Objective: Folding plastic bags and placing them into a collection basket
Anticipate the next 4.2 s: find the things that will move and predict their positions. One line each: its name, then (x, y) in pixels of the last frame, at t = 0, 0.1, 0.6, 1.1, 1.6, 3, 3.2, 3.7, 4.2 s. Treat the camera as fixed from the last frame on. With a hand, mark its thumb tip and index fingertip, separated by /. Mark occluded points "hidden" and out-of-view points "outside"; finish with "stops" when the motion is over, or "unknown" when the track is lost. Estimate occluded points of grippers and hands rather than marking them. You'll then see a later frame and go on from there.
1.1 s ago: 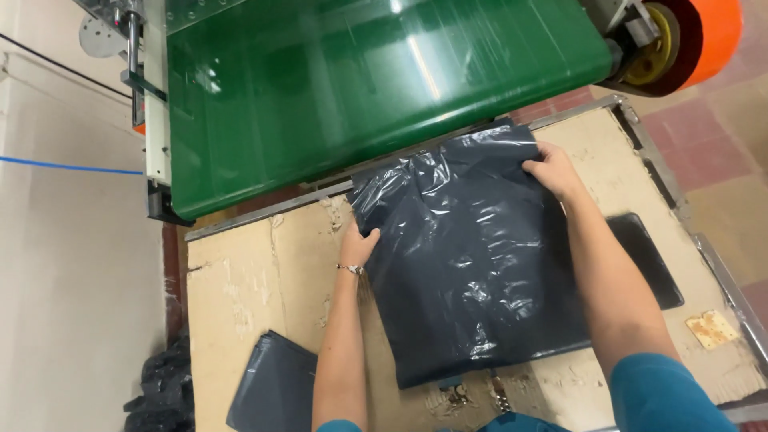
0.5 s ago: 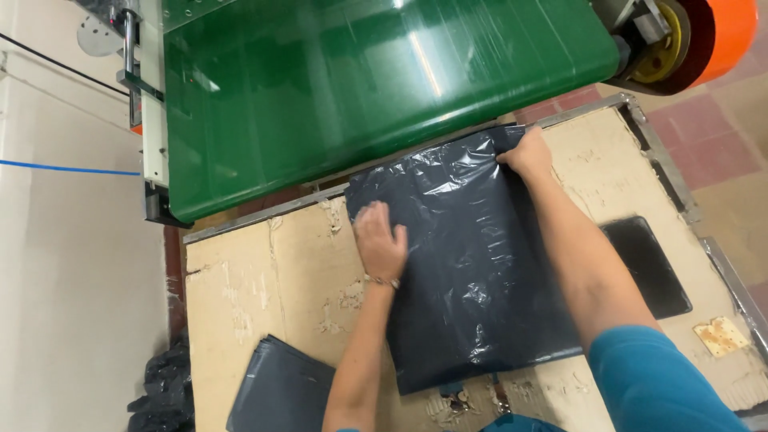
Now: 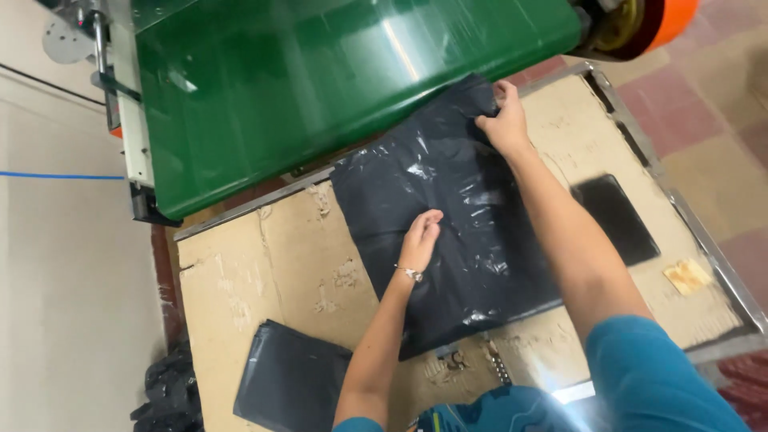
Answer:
large black plastic bag: (446, 222) (448, 221) (478, 276) (486, 271) (519, 278) (300, 383) (298, 381) (303, 379) outside
stack of folded black plastic bags: (292, 378) (292, 378) (292, 378) (292, 378) (292, 378) hidden hidden hidden outside
left hand: (435, 222)/(439, 211) (412, 221)/(433, 214) (374, 252)/(373, 249) (445, 349)/(438, 349) (448, 249)/(447, 255) (257, 373)/(241, 374) (263, 368)/(233, 362) (275, 353)/(247, 344) outside
right hand: (479, 119)/(499, 83) (496, 141)/(512, 96) (580, 278)/(573, 275) (470, 349)/(458, 328) (552, 329)/(538, 333) (328, 397)/(330, 385) (342, 399)/(349, 370) outside outside

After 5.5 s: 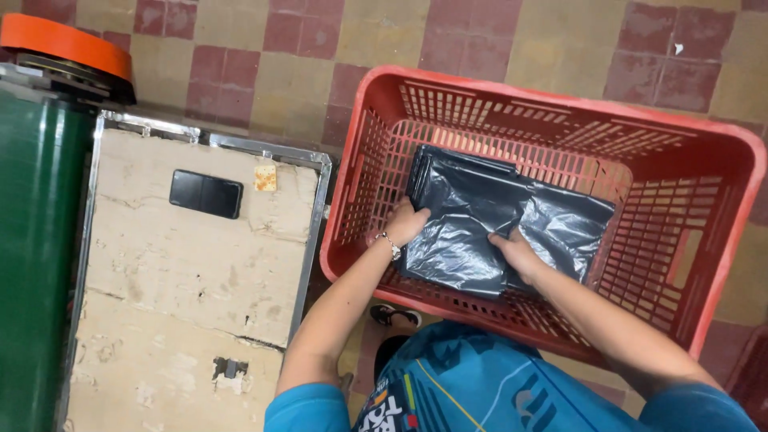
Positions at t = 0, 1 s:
left hand: (431, 211)/(409, 200) (417, 198)/(403, 197)
right hand: (490, 233)/(497, 230) (493, 215)/(503, 212)

